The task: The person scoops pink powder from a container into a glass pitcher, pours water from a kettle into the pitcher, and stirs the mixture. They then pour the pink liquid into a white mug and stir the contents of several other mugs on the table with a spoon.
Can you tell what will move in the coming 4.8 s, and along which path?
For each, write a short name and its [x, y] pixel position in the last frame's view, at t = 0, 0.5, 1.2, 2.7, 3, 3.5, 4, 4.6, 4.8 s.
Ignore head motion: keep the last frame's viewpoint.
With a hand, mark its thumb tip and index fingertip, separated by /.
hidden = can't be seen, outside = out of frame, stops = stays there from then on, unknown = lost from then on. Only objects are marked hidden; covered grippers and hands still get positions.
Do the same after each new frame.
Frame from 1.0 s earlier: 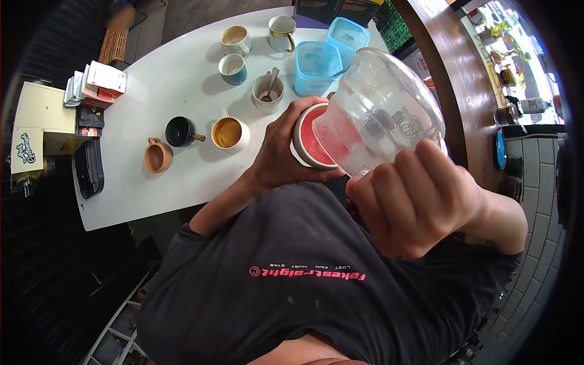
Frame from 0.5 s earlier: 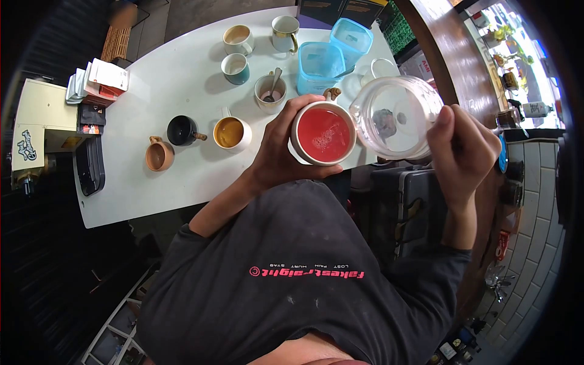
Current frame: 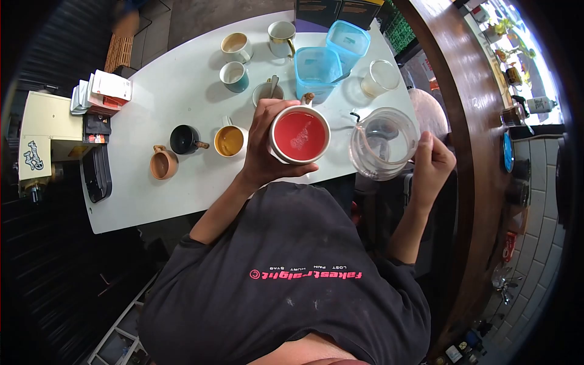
white mug of pink liquid: [299, 136] [278, 126] [238, 105] [193, 79] [192, 79] [188, 79] [188, 78] stops
clear glass pitcher: [383, 144] [355, 152] [340, 154] [327, 147] [327, 145] [326, 143] [324, 141] [325, 135] [323, 134]
left hand: [321, 168]/[298, 104] [301, 154]/[270, 97] [257, 121]/[231, 80] [203, 82]/[187, 67] [201, 83]/[184, 69] [197, 82]/[181, 70] [196, 82]/[173, 66] [244, 125]/[204, 91] [261, 144]/[226, 107]
right hand: [422, 128]/[417, 148] [390, 135]/[389, 154] [369, 136]/[372, 154] [352, 128]/[353, 148] [352, 128]/[352, 147] [348, 129]/[356, 144] [347, 127]/[352, 143] [345, 126]/[347, 140] [344, 126]/[346, 141]

